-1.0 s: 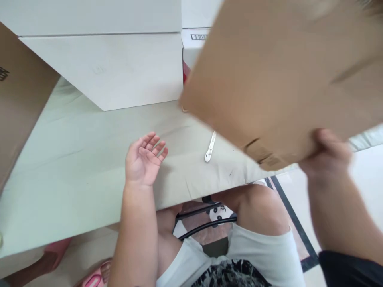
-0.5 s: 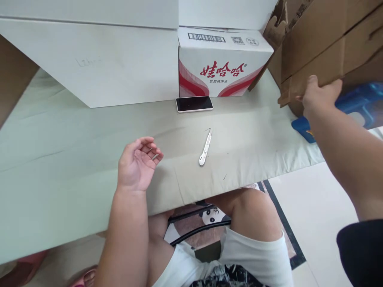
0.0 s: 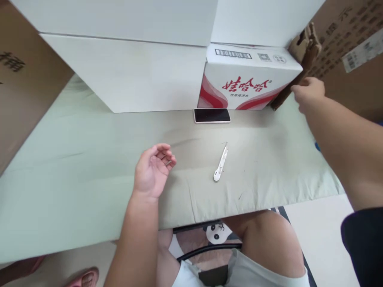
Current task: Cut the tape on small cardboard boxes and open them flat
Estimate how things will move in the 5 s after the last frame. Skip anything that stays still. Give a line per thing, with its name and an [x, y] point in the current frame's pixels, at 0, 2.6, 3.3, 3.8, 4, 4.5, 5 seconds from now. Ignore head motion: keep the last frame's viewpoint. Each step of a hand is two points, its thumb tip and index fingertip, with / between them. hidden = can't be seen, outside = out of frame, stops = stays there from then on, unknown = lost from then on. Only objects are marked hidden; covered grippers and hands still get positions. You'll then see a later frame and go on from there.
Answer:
flattened brown cardboard box: [297, 72] [294, 93] stops
white utility knife: [221, 163] [241, 149] [287, 169] [296, 185] [301, 181] [282, 191] [278, 166]
small brown cardboard box: hidden [135, 164] [214, 170] [214, 166] [213, 169] [208, 172] [211, 165]
left hand: [157, 147]/[165, 150] [77, 193]/[30, 219] [152, 178]/[157, 179] [151, 177]/[157, 170] [135, 173]/[128, 159] [170, 185]/[163, 145] [191, 180]/[182, 158]
right hand: [292, 81]/[296, 82] [234, 150]/[233, 139] [259, 160]/[260, 145] [259, 179]/[268, 178] [271, 173]/[271, 176] [247, 197]/[244, 172] [247, 167]/[256, 149]

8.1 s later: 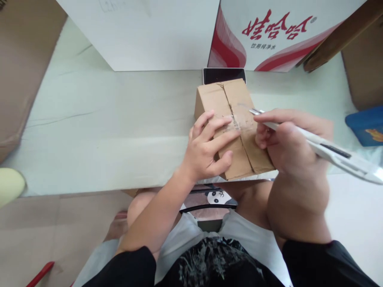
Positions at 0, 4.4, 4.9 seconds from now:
white utility knife: [317, 145] [302, 129] [290, 127]
small brown cardboard box: [233, 128] [203, 159] [199, 158]
right hand: [270, 123]/[257, 123] [278, 129]/[274, 119] [269, 125]/[269, 118]

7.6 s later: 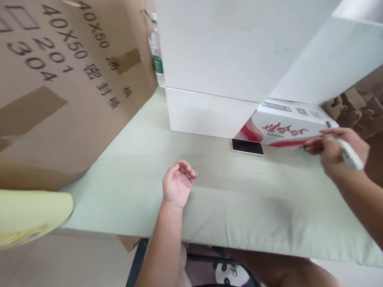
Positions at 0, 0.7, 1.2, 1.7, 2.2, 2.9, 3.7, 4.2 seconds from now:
white utility knife: hidden [189, 162] [213, 170] [199, 163] [147, 160] [152, 150] [213, 158] [194, 156]
left hand: [181, 165]/[186, 166] [179, 162]/[178, 164] [209, 174]/[206, 169] [206, 158]/[201, 162] [143, 161]/[145, 159] [157, 159]/[152, 155] [216, 165]/[211, 164] [202, 162]/[195, 164]

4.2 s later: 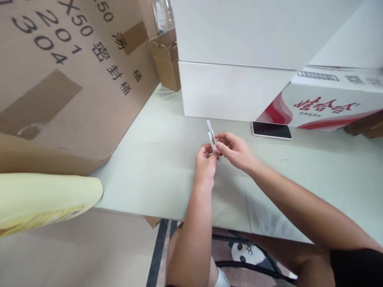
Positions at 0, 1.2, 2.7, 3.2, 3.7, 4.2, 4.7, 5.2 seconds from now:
white utility knife: [212, 140] [148, 152] [215, 135] [259, 145] [296, 169] [308, 171] [357, 167] [320, 182]
small taped cardboard box with notched flaps: [167, 61] [157, 78] [273, 162] [271, 164] [272, 163] [276, 165] [282, 158] [280, 162]
left hand: [222, 146]/[213, 148] [156, 154]/[154, 156] [241, 145]/[220, 145] [268, 154]/[259, 158] [280, 173]/[280, 169] [281, 173]/[281, 151] [310, 185]/[294, 169] [266, 166]/[273, 156]
right hand: [215, 145]/[214, 143] [143, 92]/[147, 97] [296, 189]/[336, 166] [306, 200]/[297, 188] [299, 191]/[292, 170] [316, 180]/[332, 162] [366, 180]/[381, 164] [329, 193]/[332, 168]

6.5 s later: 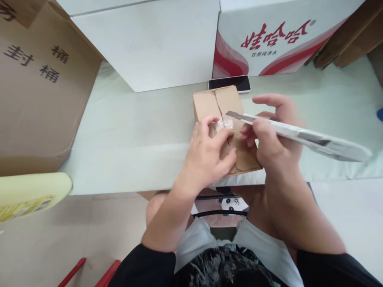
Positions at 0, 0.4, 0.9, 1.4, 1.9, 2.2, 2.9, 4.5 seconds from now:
white utility knife: [299, 136] [290, 142] [289, 142] [294, 145] [308, 167] [299, 179] [275, 171] hidden
small taped cardboard box with notched flaps: [226, 130] [225, 132] [225, 132] [224, 152] [224, 154] [223, 152] [222, 152] [219, 135]
left hand: [230, 148]/[230, 138] [234, 148]/[234, 134] [232, 149]/[231, 126] [223, 155]/[224, 146] [206, 150]/[223, 144] [208, 149]/[224, 143] [213, 149]/[225, 144] [188, 124]/[197, 130]
right hand: [254, 118]/[245, 111] [243, 121]/[242, 121] [244, 121]/[242, 120] [240, 129]/[239, 125] [245, 152]/[245, 160] [235, 154]/[236, 154] [229, 154]/[228, 156] unknown

